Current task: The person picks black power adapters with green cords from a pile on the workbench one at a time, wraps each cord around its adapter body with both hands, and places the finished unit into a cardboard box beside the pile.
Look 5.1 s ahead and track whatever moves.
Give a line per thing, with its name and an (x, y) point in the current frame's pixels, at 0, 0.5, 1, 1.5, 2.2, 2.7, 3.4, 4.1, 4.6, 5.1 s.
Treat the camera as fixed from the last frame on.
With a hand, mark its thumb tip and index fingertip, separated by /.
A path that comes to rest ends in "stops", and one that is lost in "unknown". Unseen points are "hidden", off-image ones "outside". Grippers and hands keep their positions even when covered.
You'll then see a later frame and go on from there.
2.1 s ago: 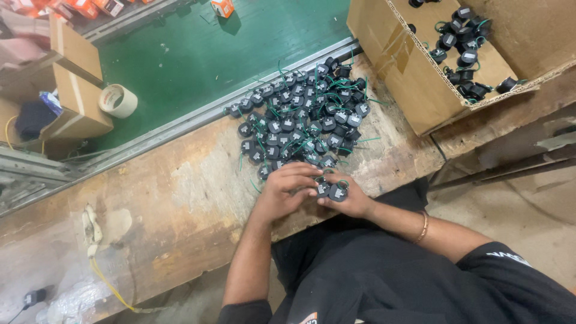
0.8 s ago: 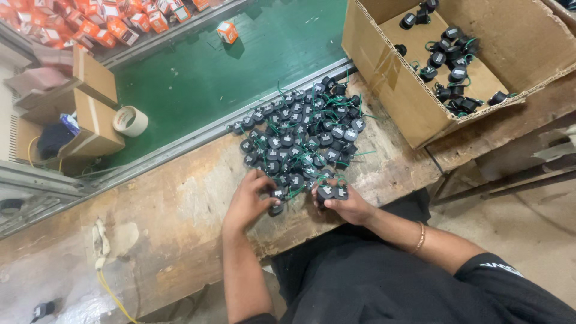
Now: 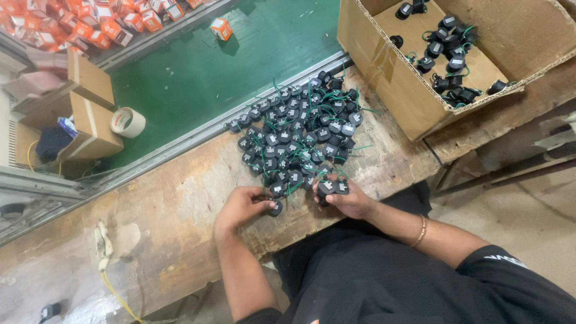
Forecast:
black adapter with green cord: (342, 187) (343, 185) (342, 187) (342, 190) (344, 186) (346, 182) (345, 180) (349, 182) (353, 181) (354, 182)
black adapter with green cord: (327, 186) (328, 181) (327, 184) (328, 185) (331, 182) (334, 178) (333, 176) (340, 173) (345, 168) (345, 170)
black adapter with green cord: (275, 208) (275, 193) (317, 199) (317, 203) (321, 199) (324, 193) (322, 189) (328, 191) stops
black adapter with green cord: hidden hidden hidden (271, 177) (271, 177) (271, 177) (262, 171) (323, 173) (332, 171) (336, 179)
left hand: (273, 204)/(271, 199) (268, 191)/(270, 185) (309, 195)/(314, 188) (313, 196)/(303, 191) (262, 180)/(262, 172) (268, 188)/(269, 174) (264, 172)/(261, 165) (325, 178)/(332, 173) (322, 190)/(328, 182) (327, 188)/(320, 179)
right hand: (330, 199)/(317, 190) (331, 191)/(318, 180) (326, 200)/(318, 183) (326, 203)/(318, 187) (333, 196)/(321, 183) (338, 187)/(323, 177) (337, 184)/(323, 174) (337, 190)/(328, 174) (336, 190)/(336, 164) (336, 191)/(336, 165)

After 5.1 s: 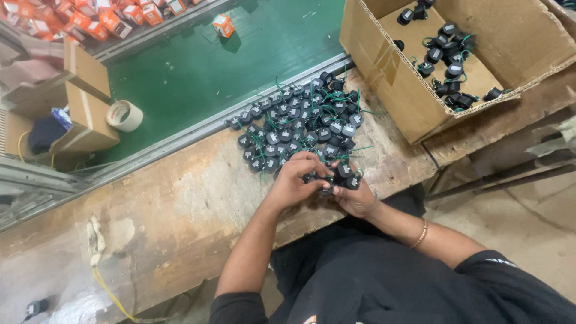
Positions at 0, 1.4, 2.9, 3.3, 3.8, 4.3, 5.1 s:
black adapter with green cord: (234, 122) (234, 122) (333, 185) (323, 195) (333, 187) (336, 183) (328, 197)
left hand: (327, 187)/(320, 177) (235, 136)/(216, 123) (321, 179)/(325, 172) (329, 178)/(324, 173) (329, 177)/(332, 167) (336, 178)/(330, 172) (232, 128)/(228, 120)
right hand: (335, 191)/(336, 165) (451, 63)/(443, 50) (321, 191)/(320, 186) (321, 202)/(319, 195) (325, 198)/(323, 176) (328, 191)/(327, 169) (315, 206)/(310, 196)

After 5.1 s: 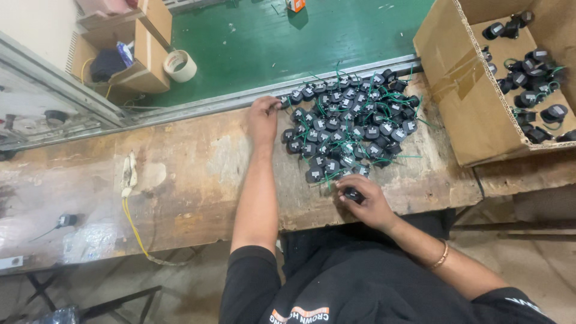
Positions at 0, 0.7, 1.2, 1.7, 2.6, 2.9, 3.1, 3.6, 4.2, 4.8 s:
black adapter with green cord: (284, 102) (369, 186) (371, 191) (370, 192) (363, 188) (364, 188) (360, 187) (357, 192) (369, 183) hidden
black adapter with green cord: (289, 136) (289, 136) (289, 136) (289, 136) (289, 136) (289, 136) (286, 136) (281, 135) (290, 117) (358, 187)
left hand: (280, 102)/(279, 93) (371, 172)/(373, 166) (371, 187)/(378, 175) (366, 177)/(373, 173) (363, 179)/(371, 174) (356, 180)/(363, 168) (333, 146)/(334, 133) (287, 145)/(282, 131) (288, 121)/(286, 115) (360, 174)/(367, 168)
right hand: (342, 199)/(341, 189) (352, 199)/(349, 192) (360, 198)/(354, 182) (356, 202)/(353, 188) (348, 195)/(355, 185) (347, 194)/(353, 183) (346, 193)/(350, 180) (346, 195)/(342, 183) (352, 188)/(357, 168) (345, 195)/(353, 177)

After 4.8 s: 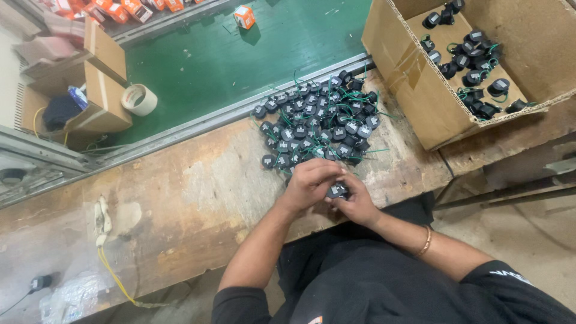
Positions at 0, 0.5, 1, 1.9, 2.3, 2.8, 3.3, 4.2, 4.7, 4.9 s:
black adapter with green cord: (337, 190) (338, 191) (345, 206) (355, 193) (355, 197) (363, 186) (367, 178) (369, 180) (362, 198) (390, 208)
black adapter with green cord: (268, 161) (268, 161) (269, 160) (340, 189) (338, 192) (348, 187) (355, 173) (360, 170) (350, 191) (374, 202)
black adapter with green cord: hidden hidden hidden (276, 131) (276, 131) (276, 131) (275, 132) (343, 182) (335, 202) (360, 207)
left hand: (336, 177)/(341, 170) (343, 188)/(331, 178) (280, 171)/(278, 153) (340, 181)/(345, 174) (344, 180)/(337, 172) (267, 148)/(274, 137) (261, 137)/(249, 123) (339, 178)/(334, 173) (265, 144)/(262, 136) (238, 161)/(250, 143)
right hand: (327, 199)/(331, 180) (329, 197)/(332, 180) (325, 216)/(335, 207) (335, 198)/(337, 184) (333, 199)/(335, 186) (356, 194)/(342, 182) (363, 184)/(351, 167) (351, 186)/(352, 165) (339, 210)/(336, 191) (367, 214)/(361, 200)

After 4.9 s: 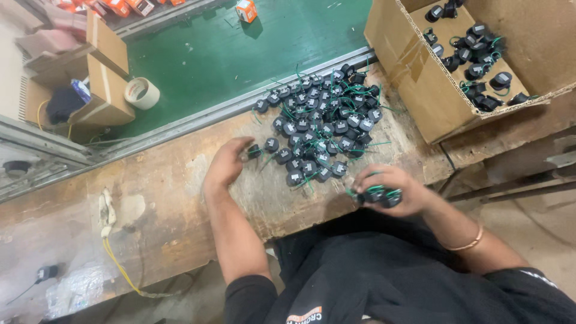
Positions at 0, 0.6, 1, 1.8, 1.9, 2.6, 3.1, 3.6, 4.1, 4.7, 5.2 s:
black adapter with green cord: (254, 150) (249, 142) (279, 143) (352, 180) (349, 176) (342, 189) (340, 190) (340, 186) hidden hidden hidden
black adapter with green cord: (271, 145) (271, 145) (271, 145) (271, 145) (271, 145) (271, 145) (263, 152) (314, 167) (342, 184) (341, 188) (346, 187)
left hand: (240, 154)/(252, 136) (248, 141)/(249, 134) (275, 135)/(278, 130) (345, 181)/(349, 172) (346, 182)/(344, 172) (262, 135)/(271, 131) (268, 156)/(270, 149) (312, 164)/(315, 157) (342, 182)/(345, 174) (326, 174)/(317, 163) (272, 173)/(279, 149)
right hand: (368, 206)/(362, 191) (489, 37)/(498, 11) (444, 105)/(446, 100) (341, 186)/(340, 176) (339, 186)/(338, 175) (332, 198)/(333, 186) (338, 197)/(329, 180) (333, 196)/(330, 172) (336, 196)/(336, 183) (332, 199)/(337, 186) (337, 195)/(331, 183)

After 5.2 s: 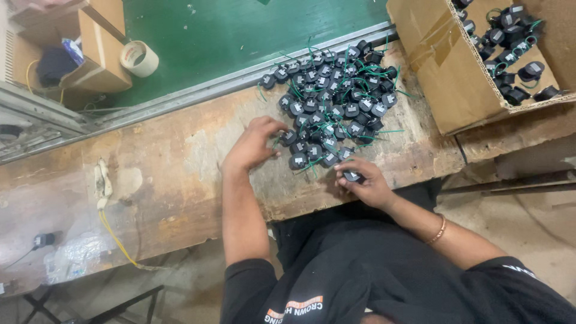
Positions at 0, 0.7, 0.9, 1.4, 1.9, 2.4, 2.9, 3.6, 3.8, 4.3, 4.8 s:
black adapter with green cord: (287, 137) (334, 168) (345, 172) (347, 173) (360, 181) (367, 176) (370, 176) (372, 179) (375, 175) (379, 169) (376, 164)
black adapter with green cord: (286, 101) (286, 101) (286, 101) (286, 101) (286, 101) (290, 120) (354, 168) (355, 178) (360, 174) (365, 167) (363, 156)
black adapter with green cord: (267, 81) (267, 81) (267, 81) (267, 81) (267, 81) (267, 81) (267, 81) (267, 81) (267, 81) (306, 122) (345, 162)
left hand: (275, 154)/(284, 130) (335, 155)/(335, 146) (347, 161)/(352, 153) (351, 167)/(342, 160) (286, 111)/(280, 94) (285, 112)/(287, 105) (349, 164)/(356, 156) (265, 96)/(258, 91) (264, 100)/(253, 83) (253, 103)/(255, 94) (327, 148)/(335, 142)
right hand: (341, 181)/(336, 169) (336, 193)/(338, 157) (338, 183)/(337, 160) (338, 185)/(339, 158) (337, 191)/(346, 179) (345, 182)/(342, 159) (347, 180)/(351, 160) (355, 192)/(352, 166) (364, 187)/(349, 174) (368, 178)/(355, 165) (364, 169)/(356, 147)

